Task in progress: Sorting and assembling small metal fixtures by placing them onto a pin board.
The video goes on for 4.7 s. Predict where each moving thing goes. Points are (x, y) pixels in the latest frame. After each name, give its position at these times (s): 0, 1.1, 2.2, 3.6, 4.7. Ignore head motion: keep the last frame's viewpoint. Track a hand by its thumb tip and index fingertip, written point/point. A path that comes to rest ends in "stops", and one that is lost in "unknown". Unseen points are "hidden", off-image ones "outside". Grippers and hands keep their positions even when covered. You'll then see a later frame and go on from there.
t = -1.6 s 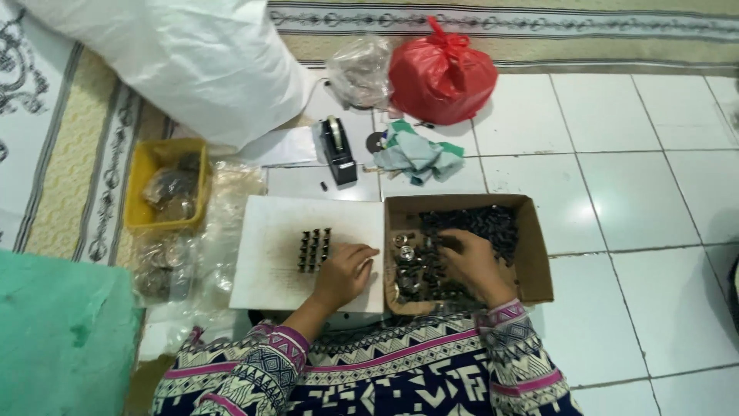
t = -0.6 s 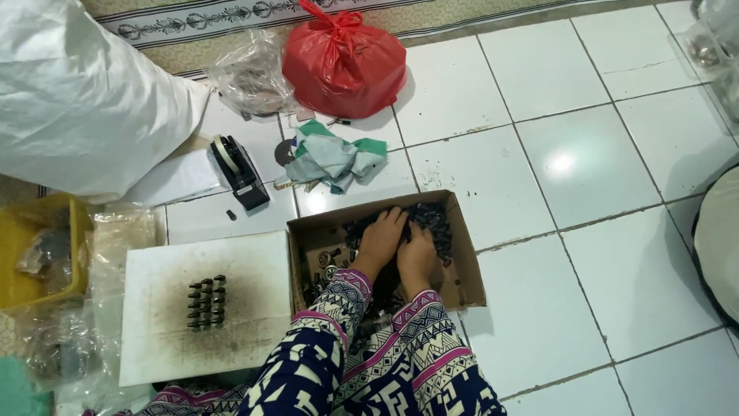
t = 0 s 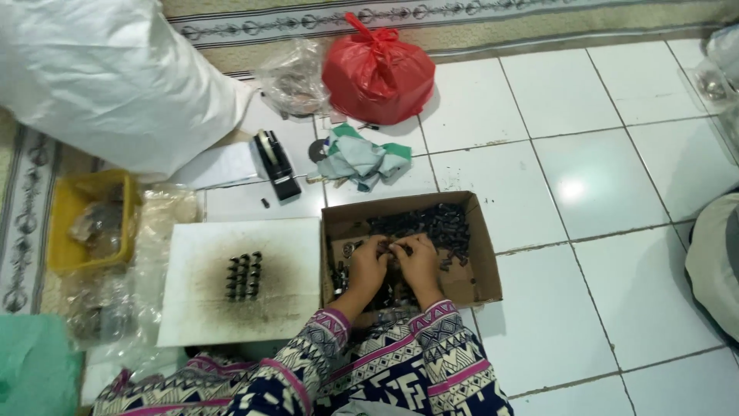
small black metal fixture: (387, 247) (297, 280) (294, 274) (253, 276) (250, 281)
left hand: (387, 256)/(386, 241) (279, 302)/(270, 278) (266, 297)/(261, 272) (244, 283)/(243, 269) (414, 224)/(411, 214)
right hand: (393, 246)/(397, 246) (287, 293)/(289, 269) (281, 292)/(284, 267) (274, 285)/(258, 258) (424, 223)/(425, 217)

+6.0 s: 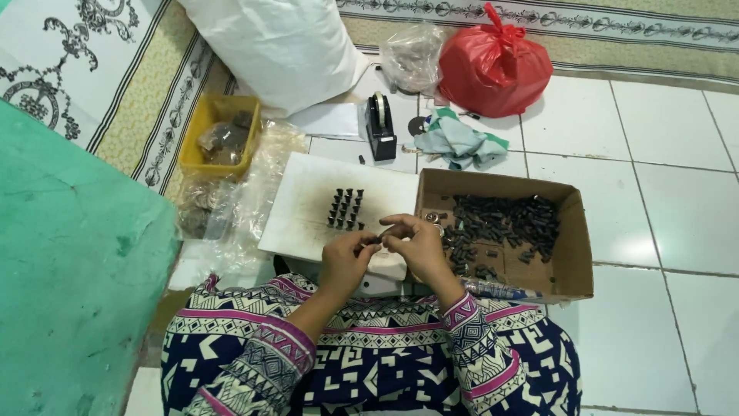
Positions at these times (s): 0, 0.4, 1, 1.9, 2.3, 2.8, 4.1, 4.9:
small black metal fixture: (380, 239) (377, 228) (378, 235) (362, 221) (363, 222) stops
left hand: (378, 246)/(374, 238) (372, 230)/(373, 226) (374, 240)/(374, 234) (351, 211)/(359, 200) (339, 205)/(347, 192) (417, 250)/(424, 242) (476, 255)/(478, 234) (429, 242)/(429, 234)
right hand: (384, 242)/(382, 222) (381, 230)/(380, 211) (381, 238)/(371, 220) (370, 227)/(365, 205) (371, 230)/(364, 204) (459, 215)/(458, 190) (504, 234)/(503, 231) (430, 235)/(436, 229)

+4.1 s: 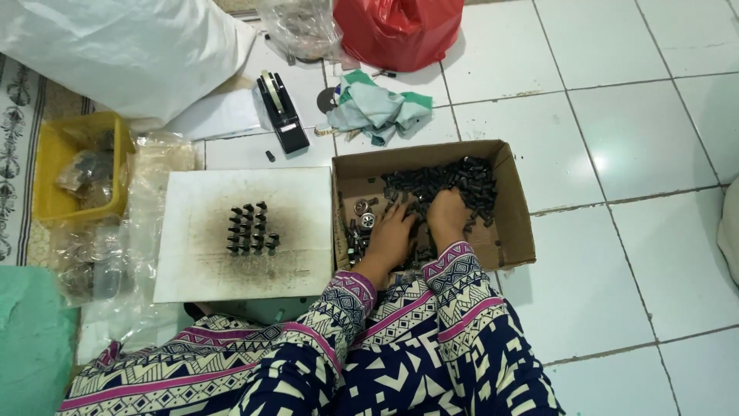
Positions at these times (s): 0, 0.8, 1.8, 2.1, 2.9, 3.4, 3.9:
small black metal fixture: hidden (344, 234) (301, 252) (300, 256) (314, 269) (297, 251) (287, 233)
left hand: (413, 242)/(413, 216) (338, 258)/(336, 249) (283, 276)/(282, 262) (284, 276)/(282, 263) (294, 287)/(294, 275) (277, 271)/(275, 256) (253, 239)/(256, 220)
right hand: (443, 208)/(442, 203) (341, 248)/(349, 237) (285, 268)/(288, 252) (285, 271)/(279, 261) (303, 285)/(306, 265) (282, 271)/(289, 243) (286, 236)/(276, 223)

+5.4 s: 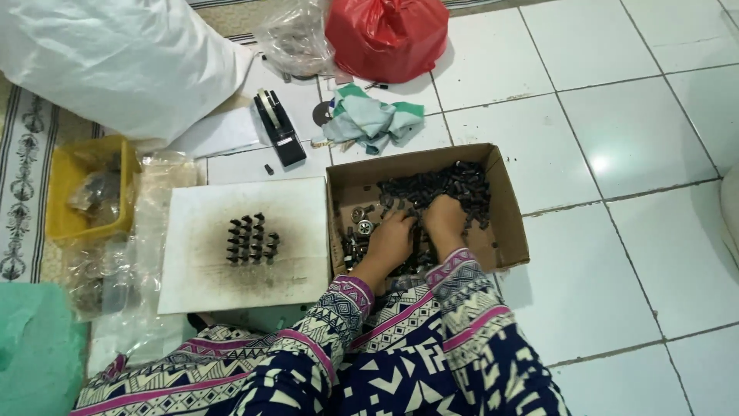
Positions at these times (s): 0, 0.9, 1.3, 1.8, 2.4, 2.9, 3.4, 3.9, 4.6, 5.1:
small black metal fixture: hidden (323, 249) (277, 274) (275, 265) (281, 277) (295, 275) (267, 252) (264, 233) (268, 233) (271, 233)
left hand: (406, 234)/(414, 219) (321, 258)/(320, 245) (267, 289)/(263, 284) (265, 281)/(268, 271) (277, 290)/(279, 278) (285, 290)/(288, 279) (259, 265)/(263, 248) (237, 237)/(243, 213) (244, 238)/(246, 218) (367, 240)/(376, 228)
right hand: (431, 213)/(434, 213) (332, 255)/(328, 244) (274, 282)/(274, 259) (267, 267)/(266, 242) (273, 286)/(260, 272) (285, 287)/(285, 269) (260, 262)/(259, 237) (271, 234)/(256, 220) (293, 217)/(279, 199) (435, 214)/(435, 205)

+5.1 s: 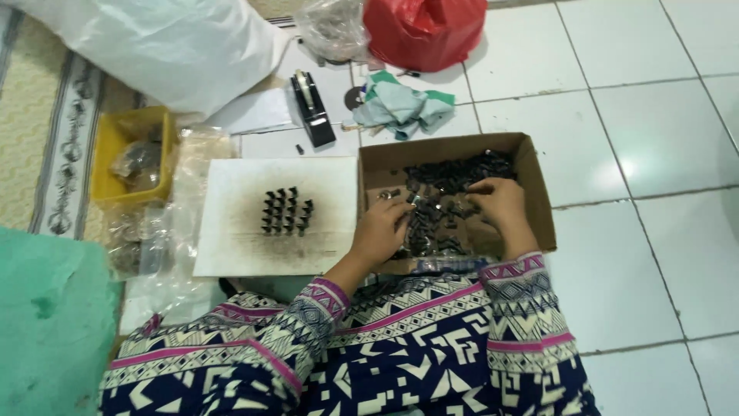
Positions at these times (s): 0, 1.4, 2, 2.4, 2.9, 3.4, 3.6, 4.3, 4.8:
small black metal fixture: hidden (339, 233) (304, 239) (313, 238) (364, 245) (416, 240) (416, 242) hidden hidden
left hand: (404, 219)/(413, 207) (337, 244)/(338, 235) (308, 247)/(303, 236) (311, 245)/(308, 234) (369, 249)/(368, 237) (418, 246)/(419, 239) (417, 246)/(416, 240) (408, 248)/(404, 243) (412, 245)/(411, 241)
right hand: (469, 199)/(469, 191) (346, 234)/(349, 227) (330, 243)/(327, 228) (328, 247)/(323, 237) (435, 193)/(434, 181) (436, 207)/(434, 199) (428, 200)/(422, 194) (373, 206)/(374, 201) (374, 199)/(377, 196)

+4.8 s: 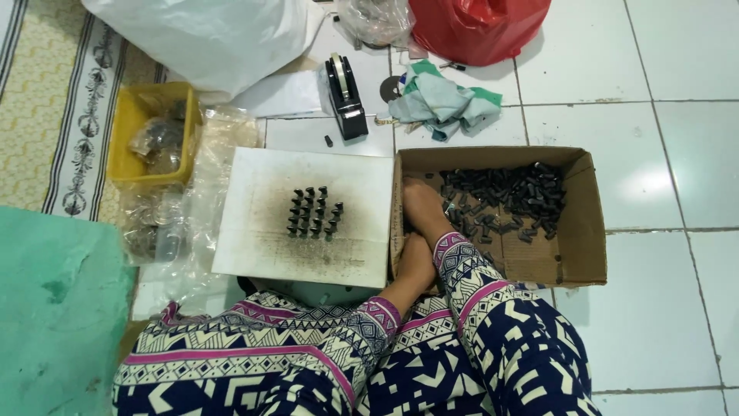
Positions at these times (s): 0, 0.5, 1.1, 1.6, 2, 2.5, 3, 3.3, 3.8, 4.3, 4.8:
small black metal fixture: hidden (425, 235) (348, 238) (352, 244) (361, 245) (360, 247) (348, 198) (339, 196) (342, 194) stops
left hand: (438, 251)/(436, 245) (421, 255)/(423, 241) (342, 257)/(338, 243) (343, 260)/(340, 250) (349, 262)/(348, 252) (350, 261)/(347, 249) (328, 214)/(328, 194) (318, 200)/(322, 175) (325, 200)/(330, 177) (419, 226)/(430, 214) (482, 226)/(482, 209)
right hand: (399, 196)/(403, 192) (428, 188)/(435, 180) (343, 249)/(350, 229) (349, 257)/(344, 235) (359, 258)/(359, 232) (358, 257)/(357, 235) (348, 204)/(347, 179) (347, 201)/(336, 183) (350, 201)/(336, 184) (495, 195)/(498, 174) (493, 218)/(488, 217)

